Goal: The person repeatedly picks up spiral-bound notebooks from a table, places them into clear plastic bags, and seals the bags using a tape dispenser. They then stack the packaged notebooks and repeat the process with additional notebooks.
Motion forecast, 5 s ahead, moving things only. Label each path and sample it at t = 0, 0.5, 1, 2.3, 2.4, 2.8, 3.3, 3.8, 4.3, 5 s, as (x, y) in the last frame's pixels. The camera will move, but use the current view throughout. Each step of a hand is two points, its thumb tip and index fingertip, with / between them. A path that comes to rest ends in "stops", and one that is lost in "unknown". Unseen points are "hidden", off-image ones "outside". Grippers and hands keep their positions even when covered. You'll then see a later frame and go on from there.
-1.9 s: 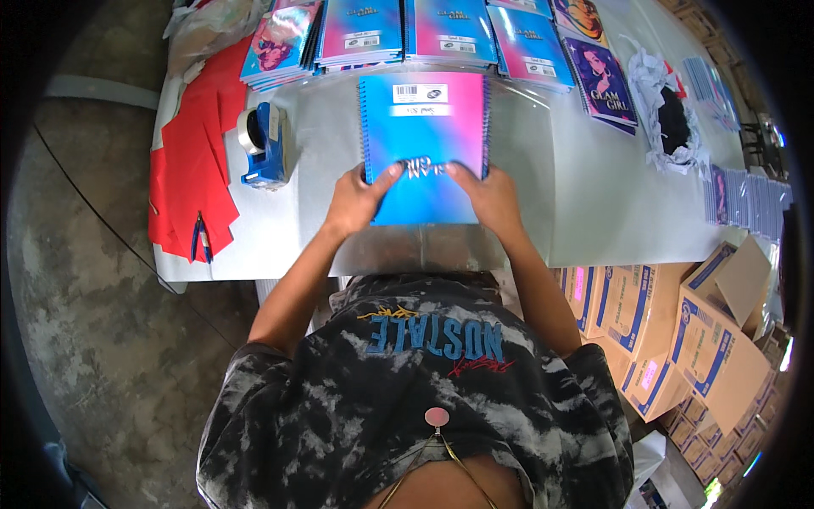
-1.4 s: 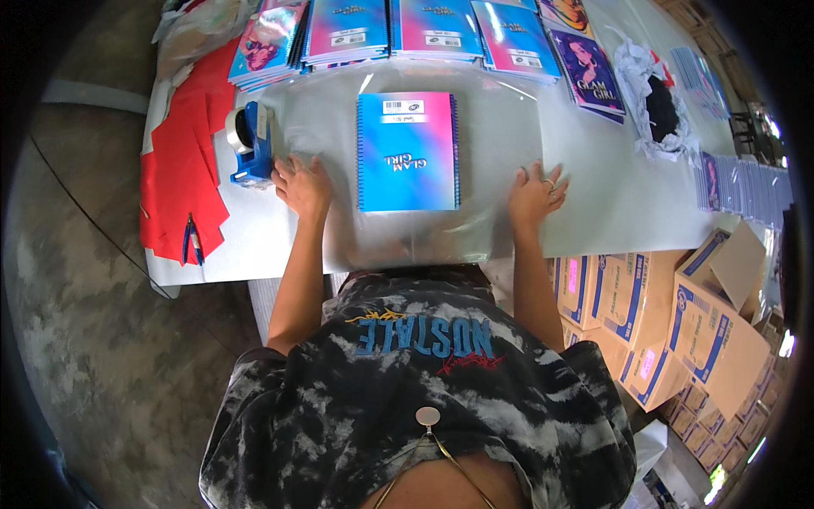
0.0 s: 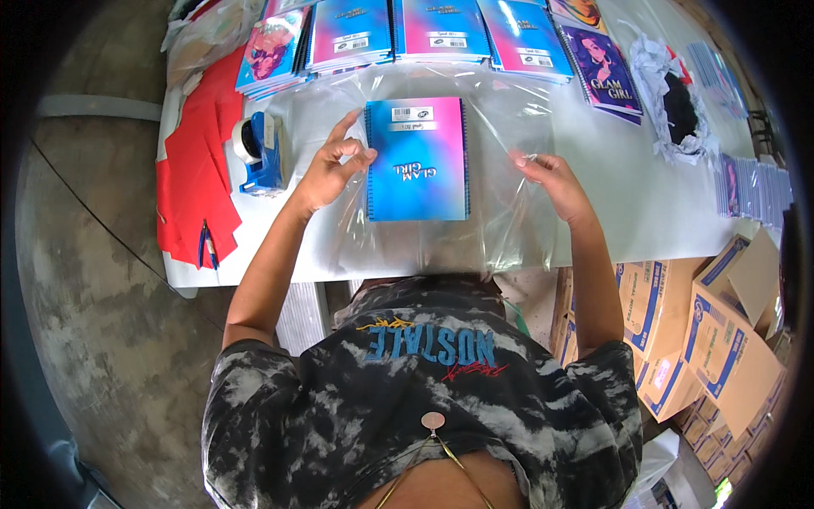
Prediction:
stack of spiral notebooks: (416, 159) (417, 160) (415, 163) (427, 158) (426, 156) (428, 158) (422, 157) (414, 124) (411, 120) (407, 119)
clear plastic wrapping sheet: (432, 178) (427, 158) (425, 152) (401, 178) (399, 179) (398, 178) (414, 173) (386, 135) (390, 121) (404, 134)
left hand: (370, 157)/(364, 169) (428, 167)/(428, 146) (413, 12)/(394, 14) (272, 174)/(266, 167) (252, 168)/(258, 170) (248, 205)/(252, 207) (378, 137)/(348, 135) (358, 129)/(337, 98) (417, 144)/(408, 115) (407, 123)/(419, 102)
right hand: (522, 156)/(518, 162) (419, 155)/(426, 160) (407, 163)/(425, 171) (416, 170)/(419, 173) (418, 171)/(416, 173) (421, 168)/(403, 109) (416, 168)/(412, 89) (446, 128)/(471, 83) (447, 111)/(480, 77) (433, 127)/(441, 102)

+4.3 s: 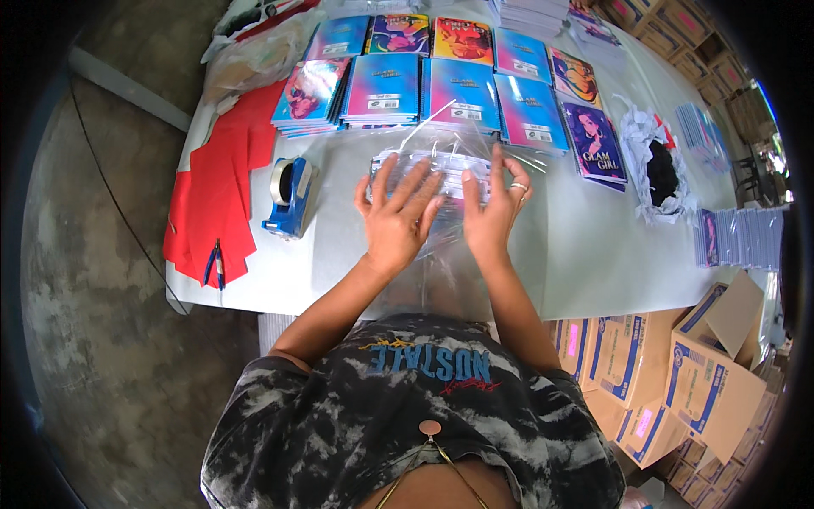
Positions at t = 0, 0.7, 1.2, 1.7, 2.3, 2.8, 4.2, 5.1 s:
stack of spiral notebooks: (432, 181) (433, 180) (431, 188) (432, 190) (427, 191) (415, 188) (437, 187) (437, 188)
clear plastic wrapping sheet: (435, 178) (434, 188) (427, 200) (428, 196) (428, 200) (417, 198) (439, 181) (436, 182)
left hand: (437, 202)/(433, 175) (432, 183)/(444, 166) (271, 204)/(260, 192) (263, 243)/(272, 246) (436, 211)/(436, 237) (449, 235)/(439, 255) (396, 193)/(376, 167) (449, 134)/(430, 106)
right hand: (464, 176)/(493, 150) (454, 189)/(464, 168) (439, 204)/(445, 212) (454, 197)/(458, 209) (452, 213)/(460, 207) (432, 200)/(426, 160) (435, 215)/(430, 180) (449, 205)/(444, 180)

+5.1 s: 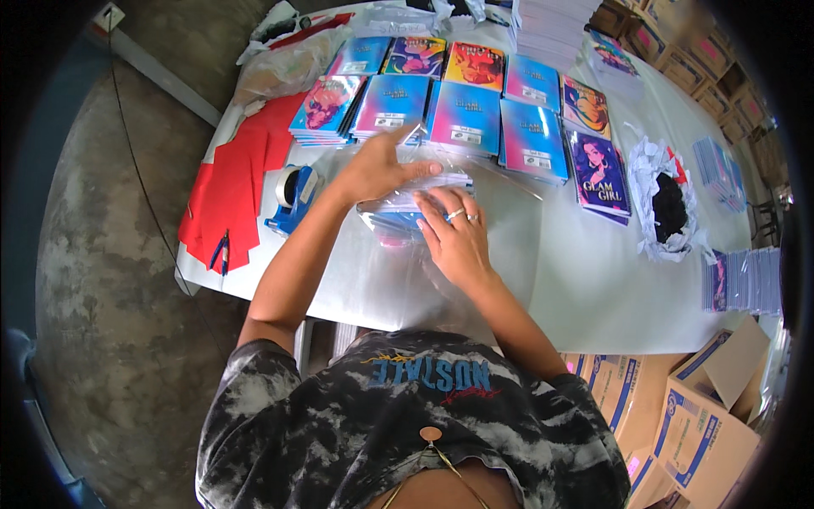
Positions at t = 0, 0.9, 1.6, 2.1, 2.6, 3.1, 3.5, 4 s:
stack of spiral notebooks: (413, 204) (423, 209) (415, 205) (409, 216) (605, 301) (730, 278) stops
clear plastic wrapping sheet: (413, 197) (393, 216) (395, 208) (409, 218) (659, 322) (738, 280) (729, 278) (740, 267)
purple Glam Girl notebook: (599, 172) (599, 172) (599, 172) (599, 172) (599, 172) (599, 172) (597, 168) (655, 251)
left hand: (427, 153)/(414, 126) (279, 208)/(287, 213) (421, 228)/(416, 253) (378, 253)/(360, 220) (562, 282)/(595, 260) (715, 291)/(732, 290) (618, 221)/(629, 196) (628, 200)/(625, 194)
right hand: (426, 221)/(421, 196) (442, 217)/(440, 220) (439, 223)/(434, 210) (405, 233)/(405, 191) (615, 353)/(651, 317) (724, 311)/(738, 303) (712, 296)/(725, 302) (667, 259)/(656, 246)

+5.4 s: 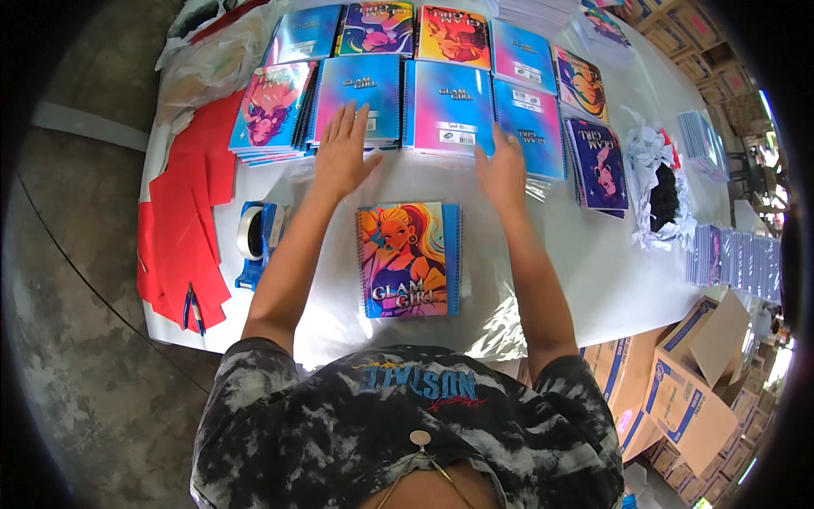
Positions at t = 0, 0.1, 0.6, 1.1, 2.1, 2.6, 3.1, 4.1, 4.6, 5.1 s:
stack of assorted spiral notebooks: (408, 260) (408, 260) (408, 260) (408, 260) (408, 260) (408, 260) (370, 266) (424, 254) stops
blue and pink spiral notebook: (357, 97) (355, 103) (410, 264) (410, 264) hidden hidden hidden hidden hidden hidden
blue and pink spiral notebook: (450, 107) (445, 109) (451, 109) (569, 133) (403, 269) (403, 269) hidden hidden hidden hidden
turquoise and pink illustrated notebook: (271, 107) (271, 107) (271, 107) (298, 89) hidden hidden hidden hidden hidden hidden
blue and pink spiral notebook: (303, 36) (303, 36) (303, 36) (303, 36) (303, 37) (304, 38) (372, 267) (360, 268) hidden hidden
red and orange Glam Girl notebook: (454, 37) (454, 37) (454, 37) (454, 37) (445, 38) (517, 15) (454, 215) (418, 262) stops
purple and yellow illustrated notebook: (376, 29) (376, 29) (376, 29) (376, 29) (376, 29) (376, 29) (376, 29) (376, 29) (371, 33) (298, 341)
blue and pink spiral notebook: (524, 56) (524, 56) (524, 56) (524, 56) (524, 56) (524, 56) (524, 56) (524, 56) (517, 57) (619, 61)
left hand: (376, 145)/(367, 110) (361, 139)/(360, 116) (380, 184)/(376, 159) (293, 135)/(287, 120) (337, 50)/(309, 39) (313, 34)/(298, 24) (351, 288)/(344, 294) (363, 149)/(357, 131) (399, 42)/(383, 36) (263, 248)/(266, 245)
right hand: (471, 150)/(491, 122) (464, 153)/(464, 117) (479, 145)/(474, 123) (673, 125)/(666, 110) (442, 53)/(487, 26) (542, 31)/(560, 28) (496, 220)/(494, 198) (457, 230)/(469, 219) (528, 69)/(553, 67) (596, 61)/(611, 53)

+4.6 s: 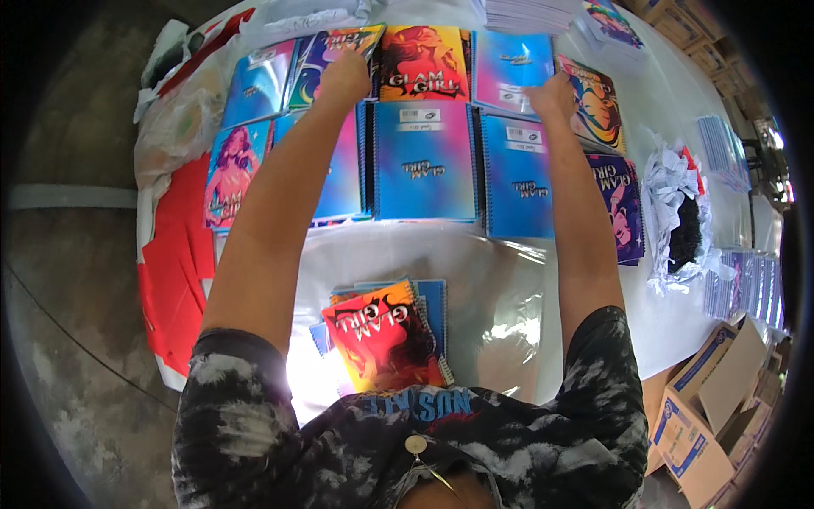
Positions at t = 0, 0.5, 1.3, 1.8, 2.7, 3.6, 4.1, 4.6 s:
stack of assorted spiral notebooks: (382, 337) (382, 337) (396, 365) (395, 367) (380, 365) (392, 413) (398, 393) (395, 344)
purple and yellow illustrated notebook: (333, 64) (273, 433) (387, 367) (388, 363) (394, 388) hidden hidden hidden
blue and pink spiral notebook: (513, 71) (657, 139) hidden hidden hidden hidden hidden hidden
orange illustrated notebook with blue back: (594, 104) (594, 104) (594, 104) (598, 112) (363, 321) hidden hidden hidden
left hand: (367, 70)/(349, 63) (232, 359)/(231, 364) (393, 384)/(375, 349) (395, 378)/(379, 345) (345, 346)/(331, 317) (384, 426)/(339, 348) (383, 399)/(370, 356) (374, 342)/(368, 336)
right hand: (527, 85)/(559, 78) (616, 124)/(642, 103) (555, 159)/(554, 130) (635, 130)/(640, 119) (433, 364)/(460, 334) (415, 424)/(449, 359) (423, 408)/(443, 353) (420, 339)/(439, 339)

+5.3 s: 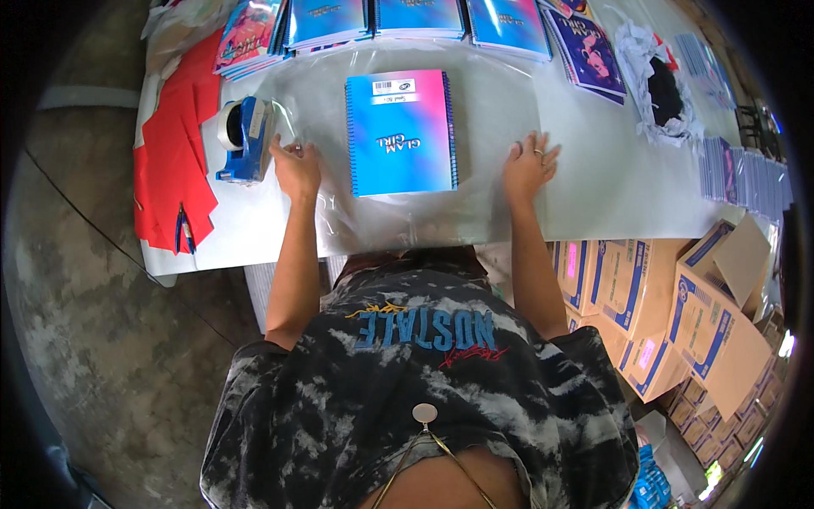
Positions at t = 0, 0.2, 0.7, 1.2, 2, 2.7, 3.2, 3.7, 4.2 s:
left hand: (308, 143)/(285, 135) (304, 134)/(290, 129) (299, 153)/(294, 150) (308, 160)/(290, 158) (296, 127)/(303, 135) (299, 141)/(297, 150) (285, 149)/(278, 156) (321, 152)/(311, 138) (366, 145)/(361, 159)
right hand: (515, 146)/(524, 131) (512, 145)/(521, 130) (516, 136)/(537, 130) (528, 138)/(528, 143) (514, 113)/(513, 107) (513, 117)/(502, 115) (518, 95)/(517, 85) (524, 72)/(526, 61) (473, 132)/(480, 135)

